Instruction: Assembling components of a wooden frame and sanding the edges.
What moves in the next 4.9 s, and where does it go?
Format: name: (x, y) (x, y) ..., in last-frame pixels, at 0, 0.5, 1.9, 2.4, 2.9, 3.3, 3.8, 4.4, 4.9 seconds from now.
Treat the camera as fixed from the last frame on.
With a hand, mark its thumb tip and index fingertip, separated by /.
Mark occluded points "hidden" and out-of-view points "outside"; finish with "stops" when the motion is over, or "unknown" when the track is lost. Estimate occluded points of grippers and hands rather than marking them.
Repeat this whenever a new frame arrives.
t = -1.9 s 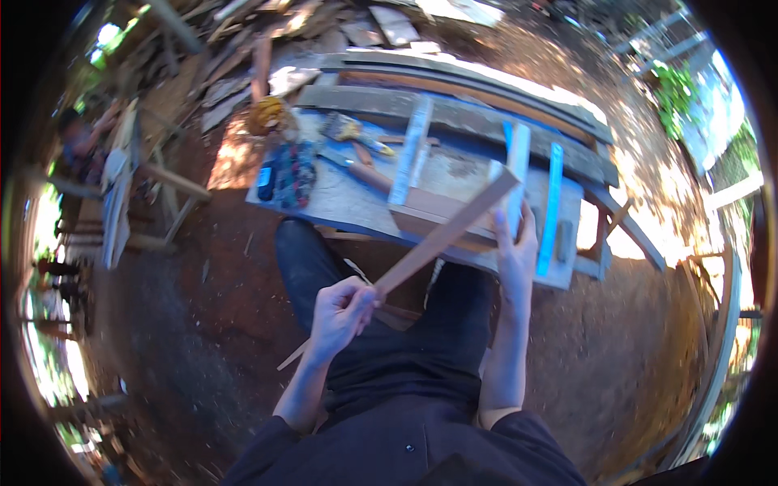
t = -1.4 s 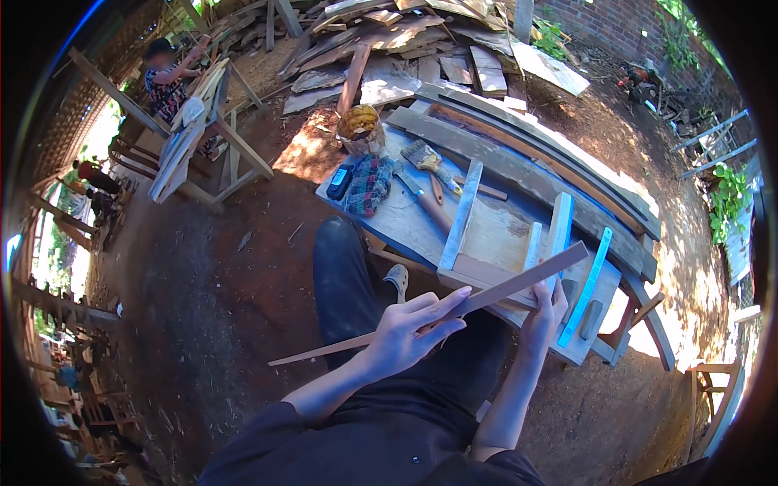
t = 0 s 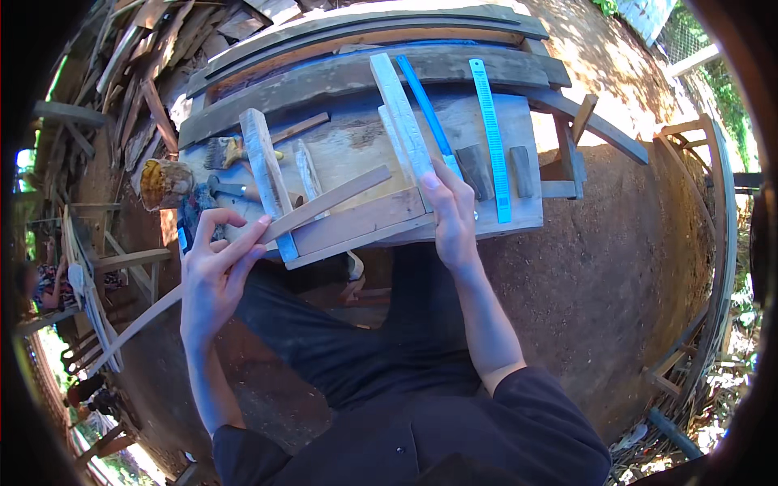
long thin wooden strip: (270, 231) (273, 213) (281, 210) (282, 210) (282, 209) (281, 210) (281, 210) (280, 213) (283, 217)
small four-legged wooden frame: (346, 200) (349, 216) (350, 208) (350, 209) (351, 208) (351, 209) (351, 208) (350, 214) (348, 217)
left hand: (258, 246)/(263, 218) (261, 233)/(262, 199) (268, 230)/(271, 196) (268, 230)/(269, 197) (267, 230)/(271, 198) (267, 230)/(270, 198) (266, 230)/(269, 197) (270, 229)/(270, 198) (270, 217)/(255, 221)
right hand: (428, 175)/(413, 145) (435, 186)/(413, 163) (400, 125)/(389, 102) (400, 127)/(388, 104) (400, 127)/(390, 105) (399, 126)/(387, 105) (400, 125)/(389, 104) (385, 145)/(395, 103) (387, 145)/(396, 104)

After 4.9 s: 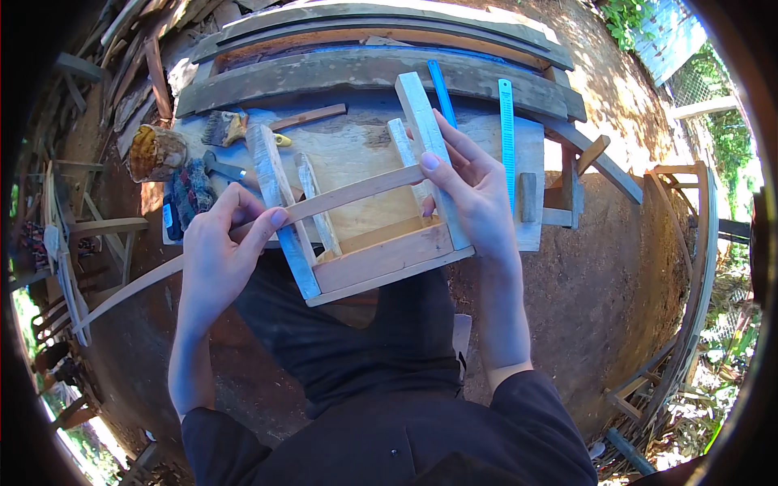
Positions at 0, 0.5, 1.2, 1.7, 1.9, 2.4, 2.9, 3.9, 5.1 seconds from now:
long thin wooden strip: (294, 213) (292, 217) (291, 222) (292, 228) (294, 228) (308, 222) (304, 230) (287, 240) (294, 237)
small four-legged wooden frame: (368, 225) (369, 227) (371, 229) (372, 234) (372, 235) (376, 236) (374, 237) (357, 169) (357, 169)
left hand: (281, 212)/(261, 213) (278, 212)/(250, 244) (277, 216)/(242, 248) (277, 218)/(243, 254) (277, 218)/(247, 252) (292, 216)/(262, 247) (289, 223)/(261, 257) (268, 239)/(251, 272) (404, 188)/(398, 179)
right hand: (423, 157)/(432, 114) (441, 145)/(429, 118) (439, 157)/(433, 118) (439, 155)/(430, 119) (443, 152)/(433, 117) (455, 148)/(442, 120) (451, 149)/(438, 121) (482, 157)/(476, 122) (496, 190)/(496, 189)

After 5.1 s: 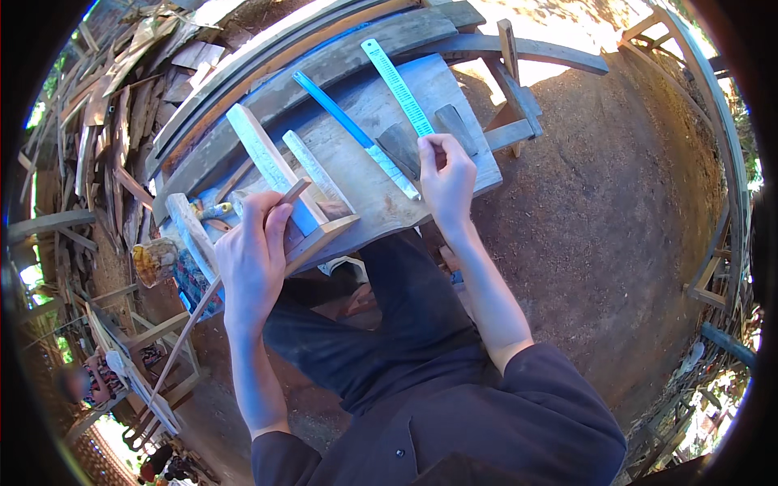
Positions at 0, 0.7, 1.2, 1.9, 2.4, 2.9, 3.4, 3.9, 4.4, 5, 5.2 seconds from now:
large dark sanding block: (399, 148) (358, 136) (290, 145) (312, 155) (313, 165) (339, 209) (305, 161) (303, 175) (346, 232) (364, 179) (331, 161)
left hand: (282, 206)/(278, 201) (287, 208)/(281, 199) (292, 209)/(292, 195) (296, 208)/(293, 195) (296, 207)/(292, 194) (294, 205)/(289, 195) (294, 204)/(290, 195) (298, 208)/(294, 200) (298, 200)/(294, 192) (290, 188)/(285, 182) (290, 189)/(286, 183)
right hand: (420, 143)/(424, 141) (374, 122)/(347, 118) (303, 150)/(300, 114) (315, 136)/(303, 139) (314, 143)/(300, 136) (344, 182)/(321, 184) (313, 131)/(289, 124) (313, 149)/(286, 153) (356, 202)/(326, 197) (347, 166)/(339, 156) (321, 134)/(311, 132)

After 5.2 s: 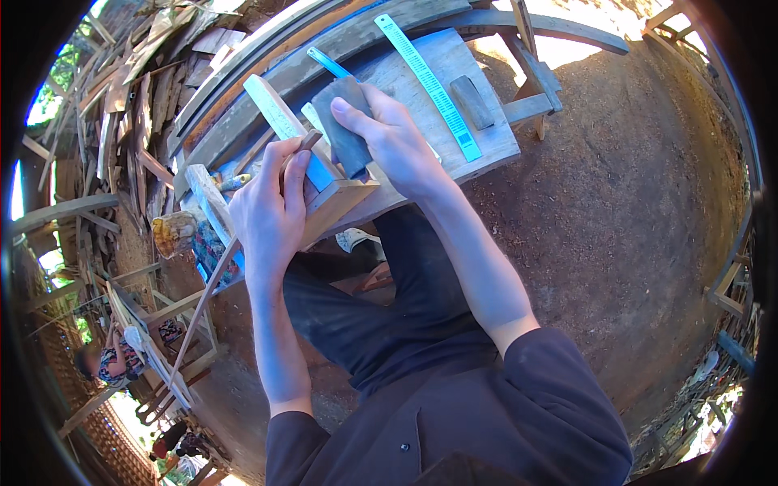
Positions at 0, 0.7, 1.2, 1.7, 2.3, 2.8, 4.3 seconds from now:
large dark sanding block: (344, 126) (339, 110) (334, 115) (351, 123) (343, 120) (361, 113) (337, 125)
left hand: (303, 152)/(300, 148) (304, 152)/(302, 146) (303, 153)/(303, 148) (307, 153)/(307, 145) (303, 151)/(303, 147) (309, 175)/(310, 162) (307, 173)/(306, 161)
right hand: (334, 100)/(326, 100) (326, 93)/(317, 92) (320, 100)/(311, 98) (328, 101)/(320, 104) (329, 105)/(319, 103) (352, 89)/(340, 89) (328, 108)/(316, 105)

